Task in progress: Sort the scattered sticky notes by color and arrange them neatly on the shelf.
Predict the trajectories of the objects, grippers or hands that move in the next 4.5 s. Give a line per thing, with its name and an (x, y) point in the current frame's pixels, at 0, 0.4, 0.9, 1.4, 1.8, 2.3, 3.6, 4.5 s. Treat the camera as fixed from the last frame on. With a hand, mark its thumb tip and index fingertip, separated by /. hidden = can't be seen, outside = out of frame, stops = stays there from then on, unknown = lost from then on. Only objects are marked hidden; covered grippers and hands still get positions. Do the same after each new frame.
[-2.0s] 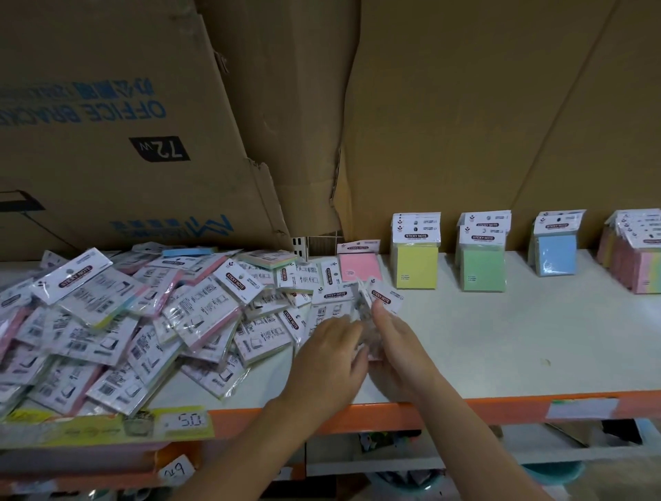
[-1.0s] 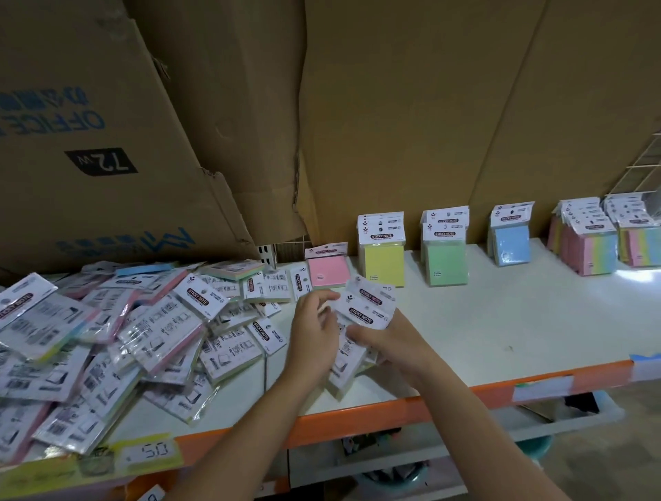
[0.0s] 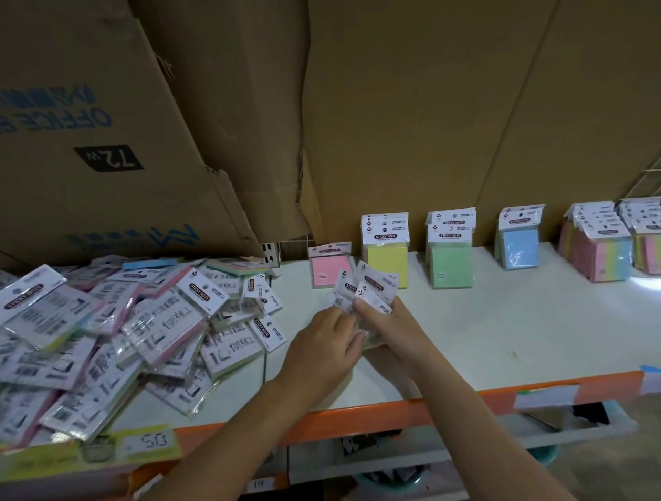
pink sticky note pack: (330, 265) (333, 265) (338, 267) (341, 269) (331, 280) (314, 251) stops
bunch of sticky note packs: (364, 300) (378, 311) (375, 312) (375, 313) (375, 312) (371, 308) (353, 336) (340, 412)
left hand: (359, 339)/(353, 329) (332, 271)/(315, 266) (331, 279)/(317, 263) (334, 259)/(326, 271) (316, 265)/(314, 265) (300, 241)/(300, 240) (369, 380)/(341, 310) (349, 442)/(352, 403)
right hand: (352, 301)/(354, 292) (385, 305)/(383, 297) (384, 306)/(380, 299) (384, 307)/(379, 298) (383, 307)/(378, 299) (379, 298)/(375, 295) (363, 324)/(363, 315) (360, 411)/(371, 399)

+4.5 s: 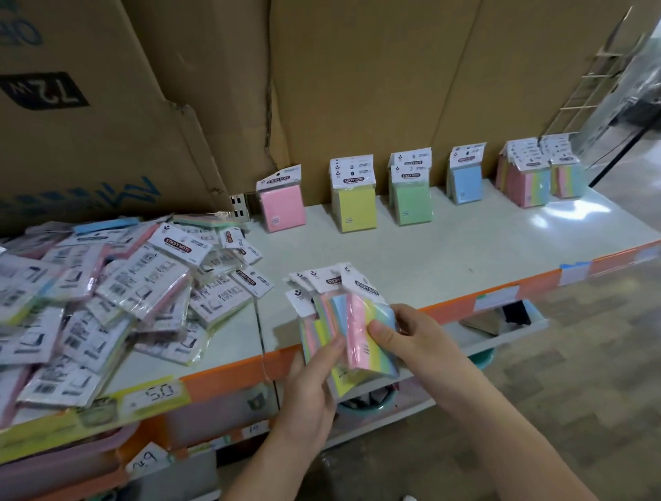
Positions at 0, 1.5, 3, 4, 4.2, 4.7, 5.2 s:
bunch of sticky note packs: (344, 329) (582, 269) (598, 228) (512, 255) (504, 256) (475, 255) (363, 276)
rainbow striped sticky note pack: (370, 325) (581, 279) (574, 180) (574, 180) (574, 180) (574, 180) hidden
blue sticky note pack: hidden (581, 264) (612, 224) (471, 182) stops
pink sticky note pack: hidden hidden hidden (541, 246) (533, 245) (506, 236) (395, 228)
yellow sticky note pack: hidden hidden hidden (495, 263) (487, 263) (474, 255) (371, 271)
pink sticky note pack: hidden hidden (593, 228) (493, 265) (483, 263) (464, 260) (346, 287)
left hand: (358, 347)/(351, 321) (601, 280)/(572, 265) (630, 224)/(590, 223) (538, 270)/(502, 256) (528, 269)/(495, 255) (494, 265)/(467, 251) (380, 289)/(363, 275)
right hand: (365, 320)/(367, 315) (610, 268)/(608, 269) (609, 223)/(603, 222) (481, 191)/(489, 180) (509, 209)/(501, 218) (500, 249)/(496, 250) (395, 239)/(409, 244)

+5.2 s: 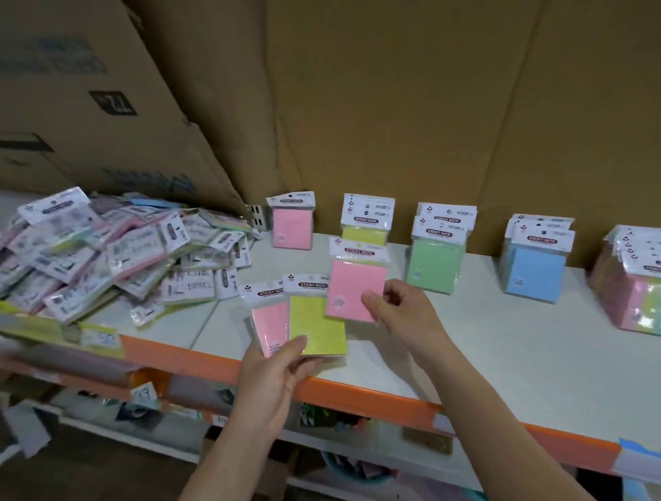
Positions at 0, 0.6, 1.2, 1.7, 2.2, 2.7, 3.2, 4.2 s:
bunch of sticky note packs: (297, 318) (240, 290) hidden hidden hidden hidden hidden hidden
pink sticky note pack: (356, 282) (290, 230) (280, 219) hidden hidden hidden hidden hidden
yellow sticky note pack: (316, 318) (261, 293) (336, 270) (370, 253) (368, 250) (363, 248) stops
pink sticky note pack: (271, 321) (202, 283) (275, 262) (289, 232) (285, 232) (279, 227) (280, 227) (263, 219)
left hand: (305, 340)/(301, 318) (240, 311)/(241, 294) (291, 270)/(297, 260) (294, 246)/(275, 236) (282, 250)/(272, 239) (279, 227)/(272, 214) (271, 236)/(268, 206) (211, 296)/(212, 299)
right hand: (364, 295)/(374, 307) (301, 239)/(316, 240) (337, 277)/(341, 268) (359, 270)/(389, 256) (358, 273)/(386, 254) (296, 229)/(313, 222) (301, 230)/(317, 211) (305, 310)/(296, 318)

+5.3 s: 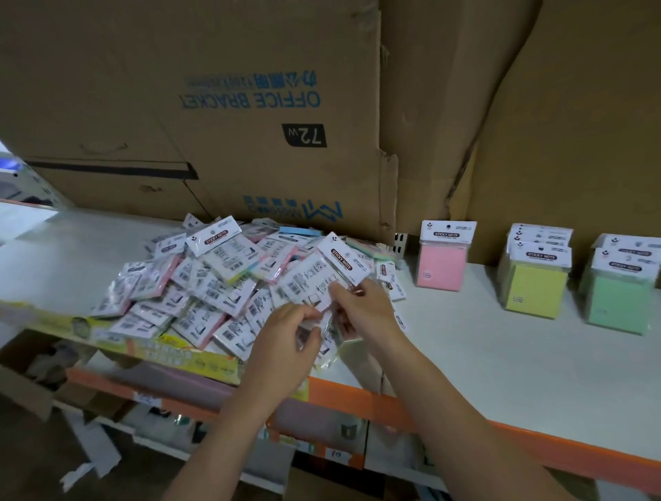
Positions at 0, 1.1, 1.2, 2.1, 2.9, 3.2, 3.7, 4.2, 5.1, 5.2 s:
bunch of sticky note packs: hidden hidden hidden (422, 320) (430, 317) (440, 319) (416, 327) (420, 315) (431, 325) (423, 328)
rainbow striped sticky note pack: (320, 274) (423, 286) (415, 281) (423, 316) hidden hidden hidden hidden hidden hidden
left hand: (318, 324)/(322, 314) (378, 256)/(382, 243) (381, 251)/(383, 240) (401, 307)/(392, 280) (392, 334)/(380, 294) (375, 316)/(368, 296) (378, 319)/(377, 314) (406, 321)/(400, 288) (459, 352)/(429, 304) (441, 350)/(425, 310)
right hand: (331, 283)/(337, 296) (438, 282)/(433, 284) (429, 282)/(419, 285) (429, 315)/(414, 309) (440, 315)/(431, 311) (450, 319)/(442, 315) (424, 320)/(415, 327) (409, 321)/(403, 304) (450, 326)/(438, 301) (446, 339)/(438, 309)

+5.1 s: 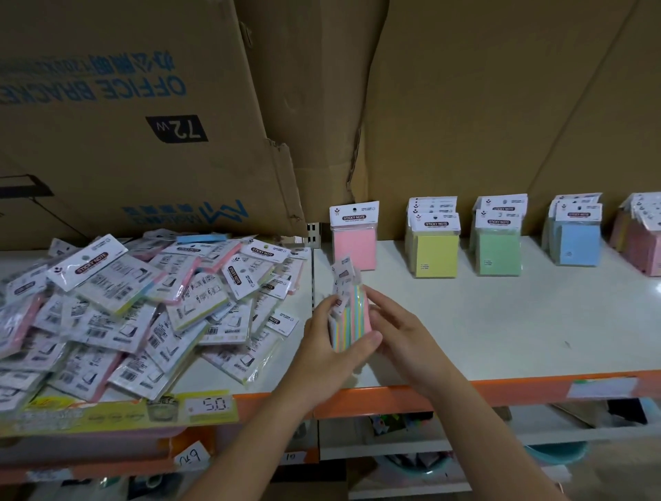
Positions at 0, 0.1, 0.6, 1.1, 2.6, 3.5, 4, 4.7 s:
bunch of sticky note packs: (349, 310) (343, 315) (332, 326) (391, 350) outside outside outside (525, 331)
rainbow striped sticky note pack: hidden hidden (367, 318) (433, 354) outside outside stops
green sticky note pack: hidden hidden hidden (395, 351) outside outside outside (522, 254)
yellow sticky note pack: hidden hidden hidden hidden outside outside outside (534, 327)
left hand: (375, 331)/(345, 290) (361, 333)/(342, 296) (336, 334)/(342, 323) (383, 366)/(396, 356) outside outside outside (541, 342)/(514, 324)
right hand: (367, 307)/(353, 285) (366, 320)/(354, 292) (370, 322)/(369, 323) (437, 350)/(423, 342) outside outside outside (520, 262)/(534, 261)

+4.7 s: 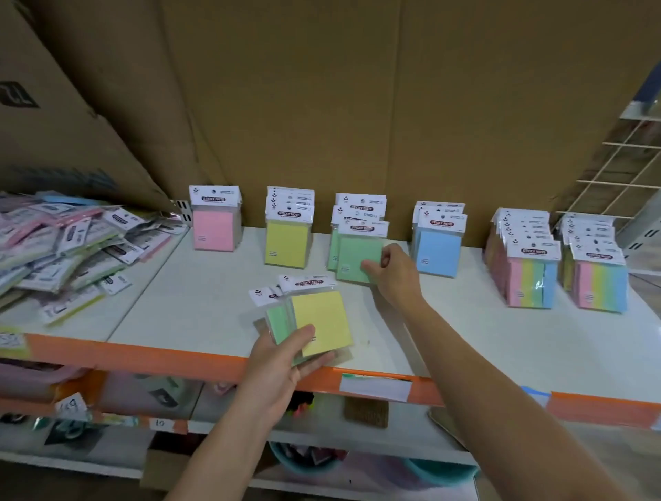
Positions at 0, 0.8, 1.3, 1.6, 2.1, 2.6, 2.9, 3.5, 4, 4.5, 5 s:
bunch of sticky note packs: (308, 318) (297, 305) (219, 290) (222, 288) hidden hidden hidden hidden hidden hidden hidden
yellow sticky note pack: (319, 316) (337, 301) (288, 241) stops
green sticky note pack: hidden hidden (235, 290) (234, 288) (309, 284) (349, 279) (359, 256) stops
green sticky note pack: (277, 318) (280, 303) (190, 288) (194, 283) (250, 282) (347, 277) (359, 251) (359, 246) hidden hidden hidden
left hand: (313, 330)/(305, 312) (306, 309)/(303, 296) (222, 298)/(219, 286) (218, 296)/(220, 284) (264, 288)/(257, 270) (335, 301)/(340, 263) (347, 295)/(350, 264) (347, 278)/(338, 251) (339, 279)/(330, 252) (149, 349)/(162, 355) outside
right hand: (365, 261)/(378, 262) (343, 310)/(342, 311) (295, 251)/(302, 249) (294, 251)/(314, 243) (321, 297)/(324, 302) (364, 291)/(365, 280) (361, 278)/(371, 261) (360, 272)/(375, 254) (380, 276)/(390, 264) (306, 317)/(296, 320) (101, 271)/(92, 276)

